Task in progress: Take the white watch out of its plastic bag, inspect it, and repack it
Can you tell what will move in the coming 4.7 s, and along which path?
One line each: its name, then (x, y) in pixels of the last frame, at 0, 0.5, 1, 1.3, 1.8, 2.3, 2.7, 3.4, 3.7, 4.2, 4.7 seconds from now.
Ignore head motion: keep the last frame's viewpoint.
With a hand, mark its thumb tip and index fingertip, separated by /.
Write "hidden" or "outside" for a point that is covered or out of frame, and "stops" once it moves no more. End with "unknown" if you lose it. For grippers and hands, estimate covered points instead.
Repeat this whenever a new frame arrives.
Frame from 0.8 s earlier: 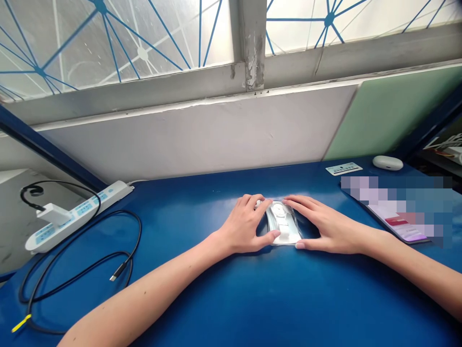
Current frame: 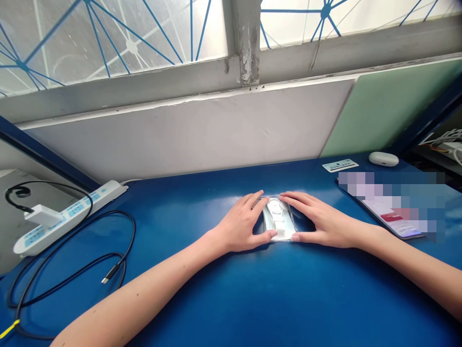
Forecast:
clear plastic bag with white label: (279, 220) (279, 219) (280, 218) (279, 219) (278, 219) (279, 218) (276, 213) stops
left hand: (275, 235)/(271, 201) (277, 248)/(272, 201) (278, 248)/(271, 200) (279, 247)/(273, 200) (278, 246)/(272, 200) (277, 243)/(270, 199) (264, 217)/(264, 200) (273, 228)/(264, 200) (271, 228)/(264, 201) (269, 232)/(265, 200) (269, 231)/(262, 199)
right hand: (293, 238)/(278, 199) (294, 237)/(281, 196) (294, 237)/(280, 196) (294, 235)/(281, 196) (293, 234)/(281, 196) (293, 233)/(282, 197) (295, 215)/(284, 201) (295, 221)/(284, 196) stops

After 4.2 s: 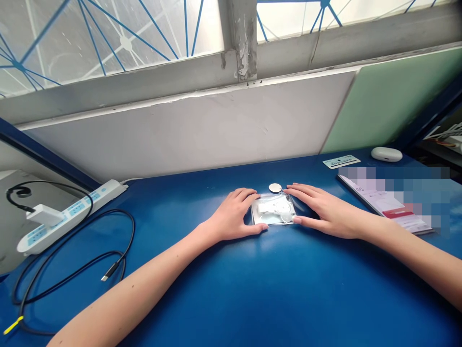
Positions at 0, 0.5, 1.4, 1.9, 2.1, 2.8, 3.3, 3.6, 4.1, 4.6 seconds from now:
left hand: (268, 230)/(264, 198) (268, 229)/(261, 197) (268, 230)/(259, 195) (269, 229)/(259, 196) (270, 232)/(260, 198) (268, 225)/(262, 197) (262, 215)/(261, 201) (263, 215)/(262, 205) (262, 219)/(258, 184) (267, 229)/(262, 197)
right hand: (296, 220)/(282, 192) (295, 221)/(283, 193) (295, 220)/(284, 193) (296, 219)/(284, 192) (297, 221)/(285, 192) (297, 224)/(281, 194) (299, 210)/(281, 209) (296, 205)/(290, 204) (295, 197)/(288, 196) (295, 202)/(286, 190)

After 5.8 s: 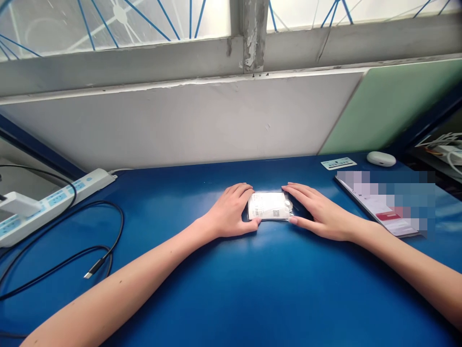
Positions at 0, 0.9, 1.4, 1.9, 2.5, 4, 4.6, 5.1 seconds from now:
left hand: (259, 221)/(257, 194) (268, 231)/(258, 197) (268, 233)/(259, 196) (263, 226)/(258, 197) (266, 225)/(263, 197) (262, 222)/(261, 199) (259, 223)/(258, 198) (264, 224)/(261, 197)
right hand: (291, 220)/(283, 190) (292, 219)/(282, 190) (293, 225)/(282, 192) (292, 223)/(282, 187) (285, 219)/(278, 197) (293, 202)/(279, 194) (293, 205)/(285, 206) (292, 209)/(282, 206)

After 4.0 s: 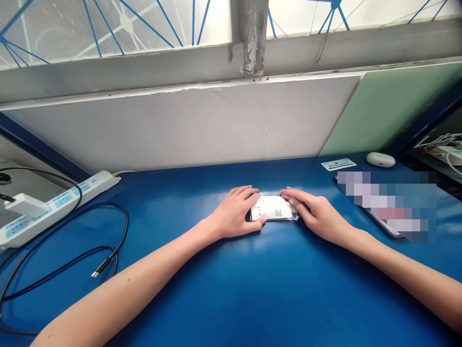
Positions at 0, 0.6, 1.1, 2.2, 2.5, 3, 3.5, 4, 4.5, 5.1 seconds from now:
right hand: (294, 202)/(280, 195) (294, 205)/(286, 207) (293, 210)/(284, 207) (289, 218)/(284, 214) (290, 217)/(283, 216) (290, 216)/(287, 215) (291, 214)/(287, 209) (296, 209)/(288, 204) (301, 209)/(296, 203) (292, 218)/(282, 203)

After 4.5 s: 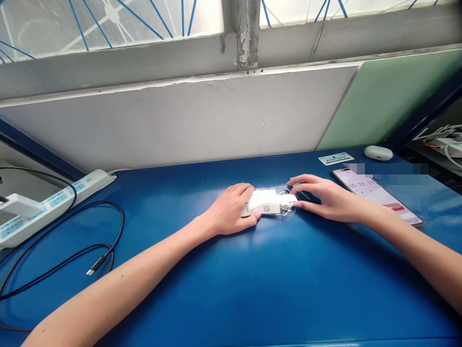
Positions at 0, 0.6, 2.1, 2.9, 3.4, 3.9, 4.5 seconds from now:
white wristwatch: (289, 200) (289, 203) (290, 201) (304, 179) (293, 196) (288, 206) (265, 163)
clear plastic bag with white label: (266, 202) (267, 205) (267, 204) (268, 204) (246, 198) stops
left hand: (257, 215)/(258, 196) (259, 217)/(259, 196) (260, 219)/(259, 197) (259, 217)/(256, 195) (275, 220)/(278, 180) (278, 213)/(281, 207) (274, 191)/(287, 211)
right hand: (297, 205)/(292, 198) (288, 214)/(277, 199) (293, 205)/(285, 195) (308, 187)/(303, 177) (294, 203)/(290, 191) (295, 213)/(286, 199) (255, 155)/(249, 164)

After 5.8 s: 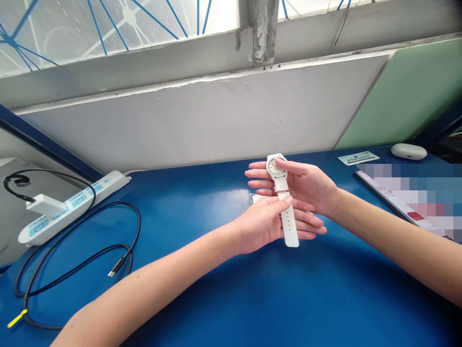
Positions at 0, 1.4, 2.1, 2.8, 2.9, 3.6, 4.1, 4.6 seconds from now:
white wristwatch: (280, 183) (280, 182) (280, 181) (283, 190) (280, 190) (284, 190) (283, 189) (297, 159)
left hand: (303, 195)/(315, 213) (287, 195)/(304, 210) (291, 201)/(301, 208) (295, 209)/(306, 211) (295, 207)/(303, 209) (303, 203)/(311, 214) (300, 203)/(311, 212) (316, 240)/(332, 234)
right hand: (272, 159)/(253, 168) (274, 157)/(253, 164) (277, 159)/(256, 163) (268, 162)/(258, 173) (266, 169)/(256, 178) (269, 167)/(254, 173) (270, 172)/(256, 169) (300, 131)/(282, 134)

